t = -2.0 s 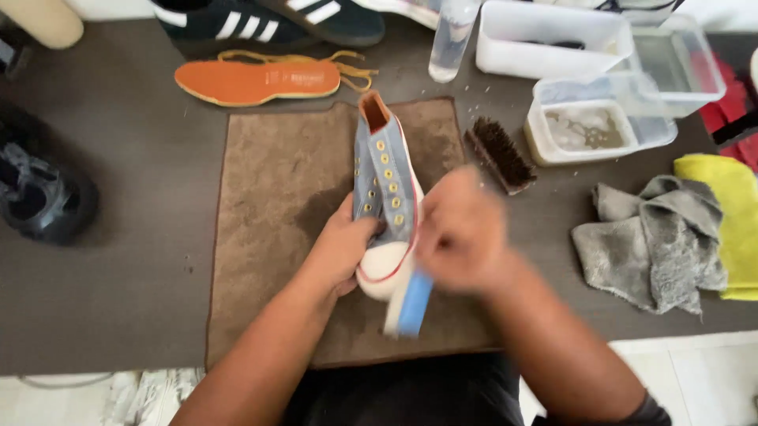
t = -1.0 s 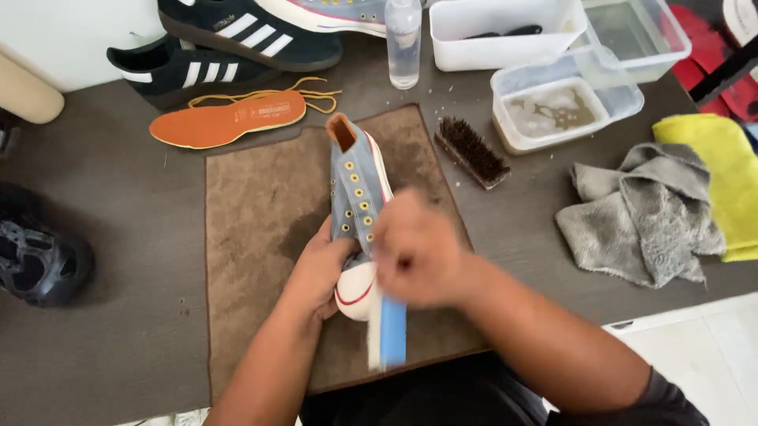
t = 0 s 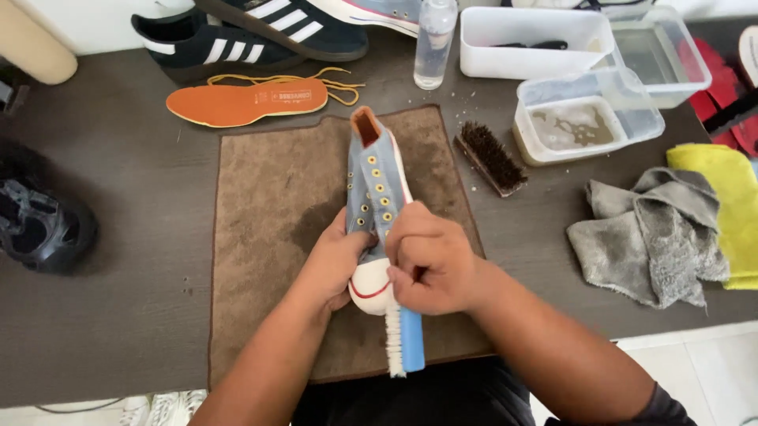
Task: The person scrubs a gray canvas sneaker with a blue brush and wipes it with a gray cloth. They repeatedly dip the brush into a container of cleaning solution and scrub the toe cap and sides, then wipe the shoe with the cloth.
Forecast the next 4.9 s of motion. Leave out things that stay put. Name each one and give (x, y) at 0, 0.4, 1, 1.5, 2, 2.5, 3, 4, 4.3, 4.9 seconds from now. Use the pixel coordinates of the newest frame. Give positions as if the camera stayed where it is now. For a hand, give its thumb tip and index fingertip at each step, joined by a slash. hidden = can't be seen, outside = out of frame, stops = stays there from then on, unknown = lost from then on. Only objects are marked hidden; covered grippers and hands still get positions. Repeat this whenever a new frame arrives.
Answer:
blue and red scrub brush with white bristles: (406, 325) (424, 270) (405, 314) (430, 239) (423, 274) (409, 277) (421, 265) (427, 247) (422, 256) (411, 287)
right hand: (381, 270)/(412, 281) (427, 203)/(442, 225) (393, 258)/(413, 268) (432, 185)/(448, 202) (405, 219)/(424, 237) (397, 217)/(417, 235) (424, 203)/(439, 226) (424, 186)/(443, 208) (419, 192)/(435, 213) (406, 224)/(424, 244)

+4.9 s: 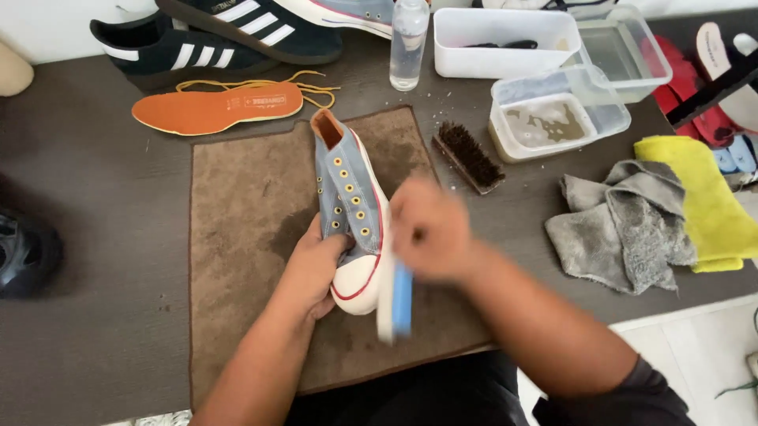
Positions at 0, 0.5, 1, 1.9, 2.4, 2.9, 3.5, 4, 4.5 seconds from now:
gray canvas sneaker without laces: (352, 213) (353, 213) (354, 215) (352, 212) (351, 213) (353, 211) (344, 179) (325, 180) (331, 190)
blue and red scrub brush with white bristles: (397, 288) (403, 267) (412, 218) (421, 176) (418, 205) stops
gray cloth: (622, 226) (622, 226) (622, 226) (622, 226) (622, 226) (629, 219) (365, 258) (357, 267) (356, 280)
left hand: (355, 241)/(350, 212) (356, 244)/(352, 214) (355, 244)/(352, 215) (355, 242)/(352, 213) (353, 236)/(355, 210) (353, 234)/(357, 209) (338, 236)/(345, 208) (320, 241)/(324, 226) (337, 233)/(335, 218)
right hand: (389, 224)/(408, 243) (396, 199)/(409, 221) (417, 165)/(427, 184) (437, 199)/(439, 192) (539, 224)/(555, 193) (638, 240)/(666, 209) (373, 287)/(370, 249) (360, 312)/(360, 268) (369, 319)/(364, 291)

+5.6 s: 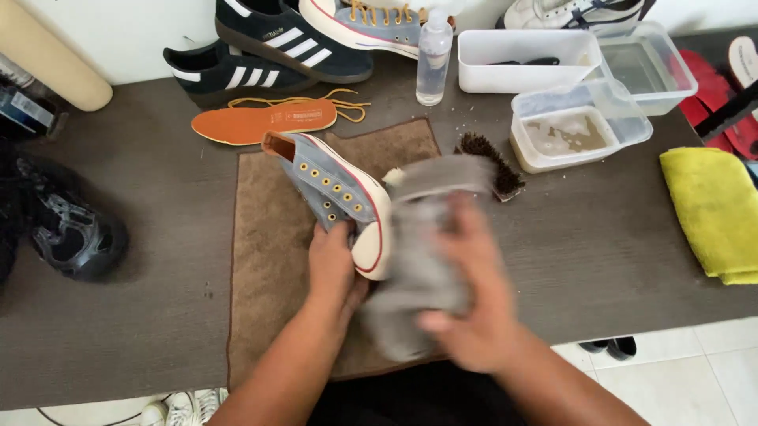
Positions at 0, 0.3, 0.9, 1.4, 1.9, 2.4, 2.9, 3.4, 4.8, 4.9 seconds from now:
gray canvas sneaker without laces: (340, 201) (323, 187) (349, 195) (346, 195) (314, 186) (301, 194) (315, 177) (318, 188) (350, 207) (348, 201)
blue and red scrub brush with white bristles: (393, 179) (393, 179) (393, 179) (393, 179) (393, 179) (393, 179) (393, 179) (419, 202) (337, 275) (326, 330)
gray cloth: (424, 254) (369, 266) (459, 207) (424, 240) (378, 263) (624, 214) (618, 230) stops
left hand: (351, 222)/(349, 205) (356, 233)/(341, 206) (360, 219)/(353, 196) (343, 217)/(348, 204) (343, 218)/(327, 209) (305, 226)/(296, 170) (297, 208)/(308, 160) (286, 200)/(323, 182) (330, 194)/(360, 201) (333, 200)/(359, 200)
right hand: (425, 321)/(436, 237) (391, 246)/(383, 207) (427, 198)/(434, 177) (413, 193)/(398, 200) (406, 259)/(403, 221) (621, 197)/(624, 191) (608, 201)/(653, 171) (440, 227)/(442, 205) (331, 235)/(363, 226) (334, 265)/(364, 255)

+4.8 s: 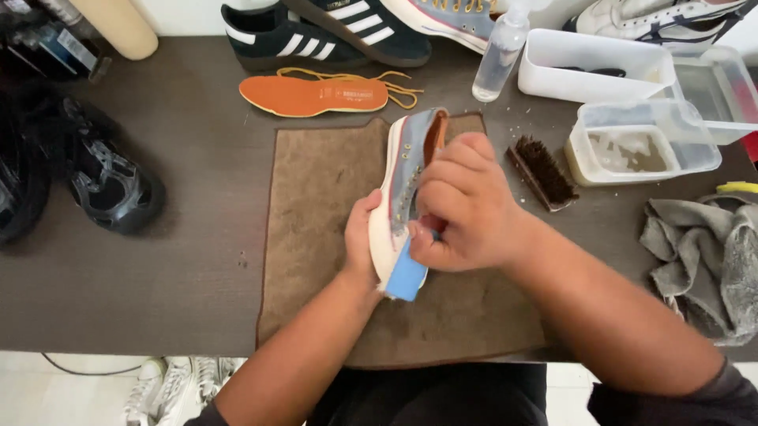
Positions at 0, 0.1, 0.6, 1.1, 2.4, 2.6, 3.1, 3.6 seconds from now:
gray canvas sneaker without laces: (406, 195) (404, 189) (399, 200) (400, 194) (386, 180) (391, 184) (392, 189) (403, 187)
blue and red scrub brush with white bristles: (411, 266) (399, 320) (417, 270) (407, 303) (435, 265) (424, 279) (404, 237) (387, 300)
left hand: (388, 180)/(416, 191) (390, 186)/(415, 190) (376, 188)/(411, 176) (372, 193)/(421, 188) (346, 193)/(401, 174) (357, 194)/(407, 183) (373, 171)/(395, 156) (390, 188)/(383, 152)
right hand: (407, 224)/(437, 219) (407, 255)/(433, 248) (420, 239)/(444, 233) (418, 291)/(443, 277) (453, 227)/(460, 233) (435, 244)/(447, 251) (421, 197)/(443, 213) (394, 277)/(409, 277)

